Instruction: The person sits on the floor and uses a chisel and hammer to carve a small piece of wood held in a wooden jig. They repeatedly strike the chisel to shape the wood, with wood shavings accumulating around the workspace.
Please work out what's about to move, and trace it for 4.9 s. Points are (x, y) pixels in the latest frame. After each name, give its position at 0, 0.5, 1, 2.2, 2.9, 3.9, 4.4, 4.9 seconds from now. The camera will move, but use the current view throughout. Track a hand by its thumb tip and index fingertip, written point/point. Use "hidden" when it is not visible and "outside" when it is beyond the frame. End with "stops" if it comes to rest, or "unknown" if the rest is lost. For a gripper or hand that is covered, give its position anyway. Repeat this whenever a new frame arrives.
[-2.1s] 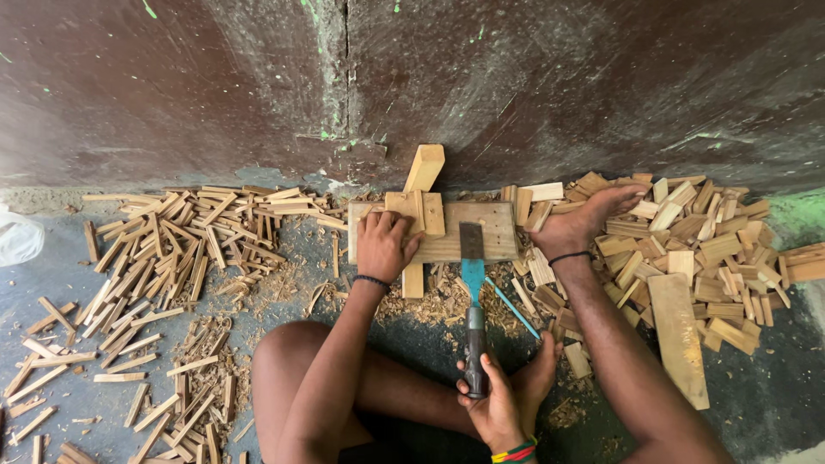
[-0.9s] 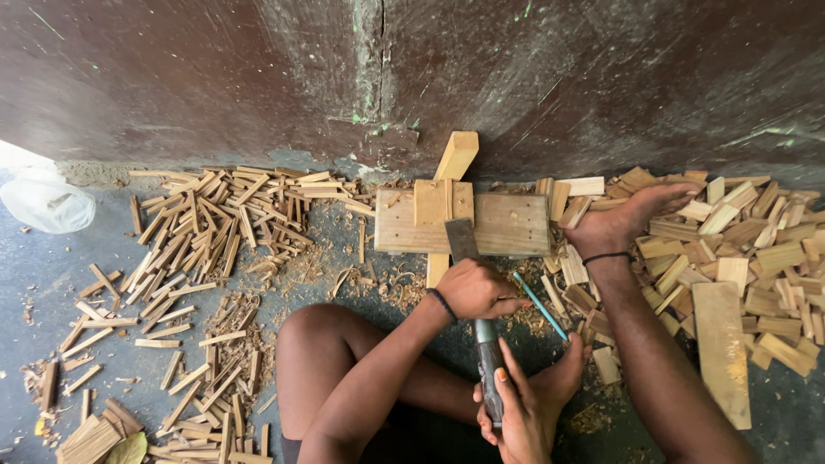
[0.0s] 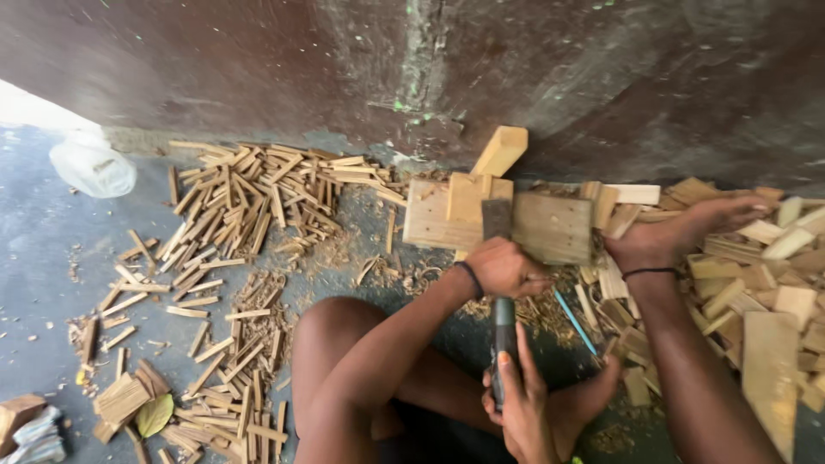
wide chisel with blue blade and dark handle: (503, 300) (502, 272) (527, 310) (523, 308) (525, 308) (529, 311) (530, 308) (540, 317)
left hand: (545, 283)/(528, 282) (547, 264)/(532, 258) (493, 242)/(484, 236) (477, 215)/(462, 200) (481, 218)/(474, 190) (484, 219)/(465, 198) (480, 216)/(463, 196) (493, 229)/(471, 188)
right hand: (497, 347)/(512, 319) (509, 327)/(516, 300) (522, 358)/(539, 337) (510, 359)/(531, 338) (515, 361)/(537, 339) (511, 362)/(535, 339) (515, 361)/(536, 337) (531, 369)/(550, 348)

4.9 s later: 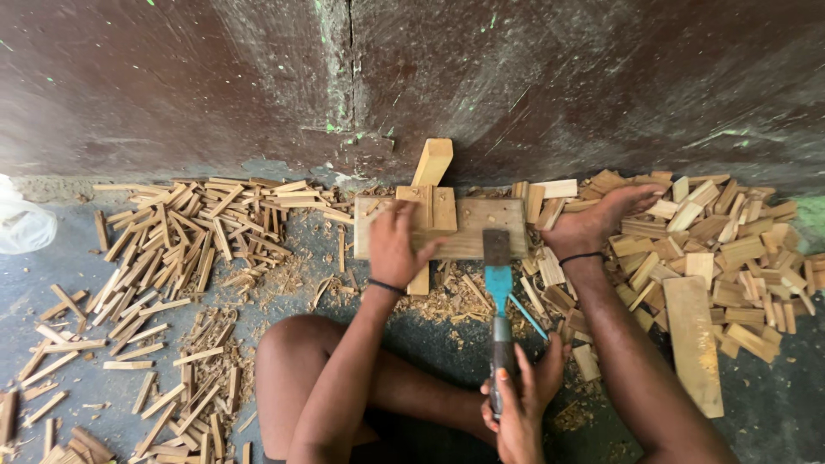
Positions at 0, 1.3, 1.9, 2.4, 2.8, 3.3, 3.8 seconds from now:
wide chisel with blue blade and dark handle: (500, 320) (452, 317) (449, 295) (448, 273) (474, 302) (473, 323) (469, 322)
left hand: (446, 242)/(420, 206) (486, 297)/(475, 290) (482, 274)/(461, 269) (481, 249)/(472, 241) (516, 285)/(498, 277) (510, 310)/(488, 301) (507, 308)/(488, 302)
right hand: (499, 372)/(514, 348) (466, 370)/(472, 342) (447, 350)/(458, 322) (461, 315)/(466, 290) (486, 352)/(484, 326) (495, 368)/(491, 340) (493, 367)/(489, 344)

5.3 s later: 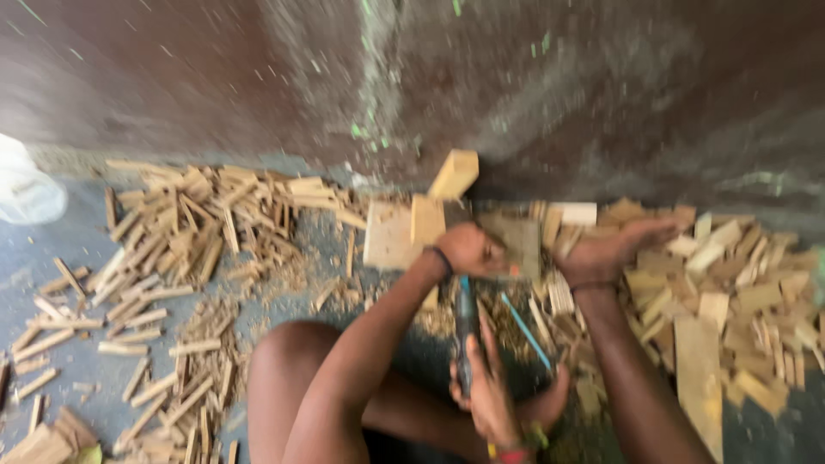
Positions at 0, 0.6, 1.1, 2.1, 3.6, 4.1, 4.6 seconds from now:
wide chisel with blue blade and dark handle: (464, 291) (492, 303) (506, 340) (499, 350) (497, 354) (498, 357) (503, 349)
thin small wooden strip: (460, 222) (460, 222) (457, 219) (449, 223) (437, 224) (438, 227) (445, 222)
left hand: (511, 277)/(481, 272) (473, 281)/(463, 268) (454, 252)/(451, 229) (449, 249)/(449, 229) (435, 244)/(429, 219) (440, 253)/(431, 218) (446, 246)/(437, 215)
right hand: (475, 348)/(478, 324) (489, 353)/(494, 326) (512, 388)/(523, 366) (498, 403)/(509, 381) (500, 406)/(508, 384) (502, 409)/(512, 385) (502, 408)/(516, 381)

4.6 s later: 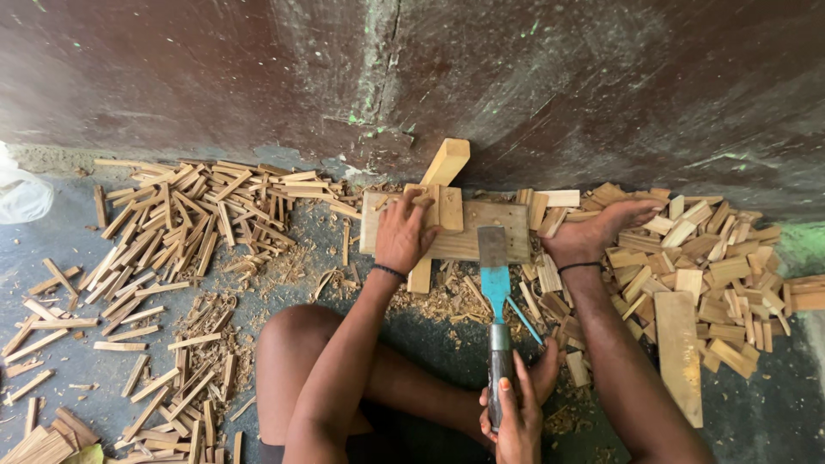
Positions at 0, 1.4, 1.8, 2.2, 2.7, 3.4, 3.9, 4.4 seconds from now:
wide chisel with blue blade and dark handle: (499, 325) (462, 325) (463, 319) (459, 309) (458, 293) (452, 281) (537, 281) (518, 303)
left hand: (437, 230)/(427, 200) (507, 317)/(490, 302) (504, 299)/(483, 295) (500, 290)/(478, 287) (502, 278)/(477, 269) (496, 261)/(482, 252) (419, 246)/(412, 227) (442, 227)/(438, 202)
right hand: (503, 379)/(513, 354) (481, 377)/(479, 349) (476, 371)/(475, 345) (468, 367)/(473, 341) (460, 339)/(468, 318) (460, 318)/(465, 297) (534, 337)/(523, 334) (512, 344)/(523, 326)

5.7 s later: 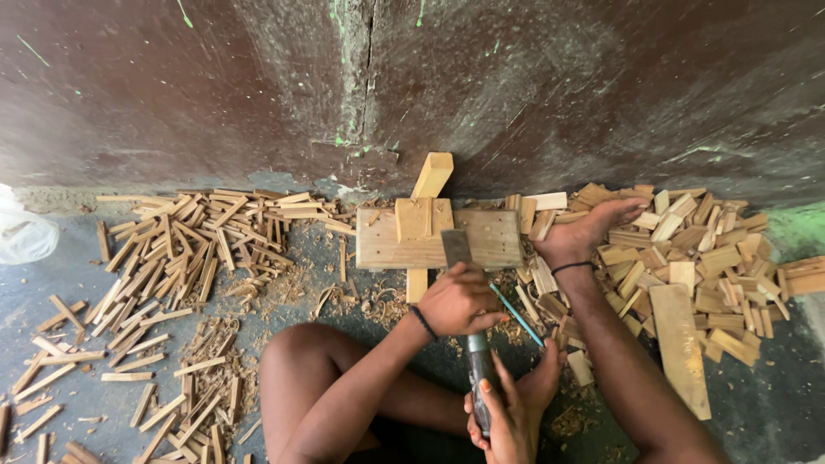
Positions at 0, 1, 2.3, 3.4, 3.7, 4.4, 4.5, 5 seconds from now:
wide chisel with blue blade and dark handle: (474, 331) (449, 331) (454, 325) (458, 309) (464, 321) (449, 319) (462, 320) (451, 309)
left hand: (506, 320)/(493, 309) (490, 308)/(475, 302) (488, 297)/(470, 301) (492, 281)/(479, 282) (500, 295)/(483, 296) (489, 301)/(483, 295) (491, 300)/(481, 293) (488, 285)/(469, 282)
right hand: (485, 381)/(490, 352) (457, 381)/(462, 353) (452, 372)/(463, 347) (467, 360)/(474, 336) (475, 368)/(477, 344) (473, 369)/(473, 346) (467, 366)/(469, 342) (459, 351)/(465, 329)

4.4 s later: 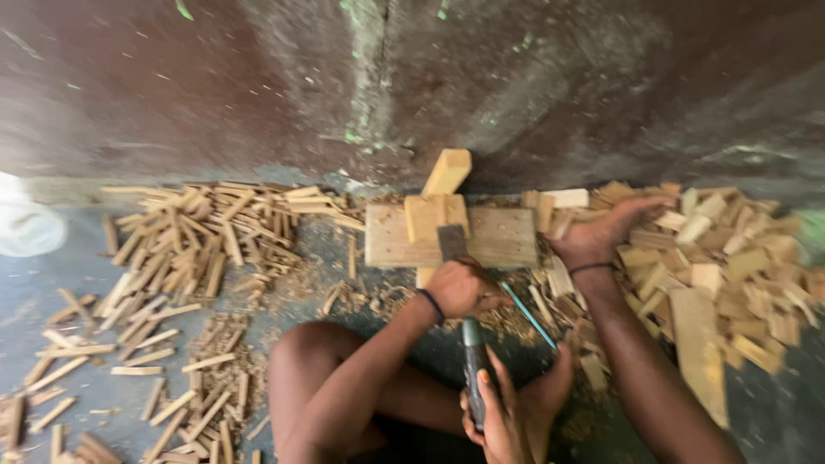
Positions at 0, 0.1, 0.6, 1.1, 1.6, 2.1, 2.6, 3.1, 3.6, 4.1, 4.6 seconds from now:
wide chisel with blue blade and dark handle: (469, 325) (482, 327) (472, 314) (469, 291) (468, 291) (537, 321) (517, 328) (488, 337) (535, 337) (483, 341) (470, 336)
thin small wooden strip: (441, 211) (441, 211) (441, 211) (450, 216) (457, 220) (464, 223) (453, 221) (449, 226) stops
square wooden jig block: (437, 217) (437, 217) (437, 217) (437, 217) (437, 217) (457, 225) (450, 224) (447, 227) stops
left hand: (512, 309)/(505, 302) (514, 309)/(503, 300) (512, 293)/(491, 288) (509, 279)/(492, 277) (503, 275)/(482, 270) (458, 250)/(449, 231) (453, 253)/(449, 229) (447, 250)/(436, 233) (447, 246)/(433, 226) (519, 318)/(508, 294) (507, 309)/(491, 301)
right hand: (493, 378)/(493, 354) (487, 374)/(488, 350) (479, 358)/(484, 336) (478, 334)/(489, 312) (624, 194)/(681, 217) (666, 200)/(664, 231) (702, 219)/(679, 221) (634, 205)/(689, 216) (695, 226)/(669, 223) (686, 219)/(672, 220) (599, 188)/(690, 217)

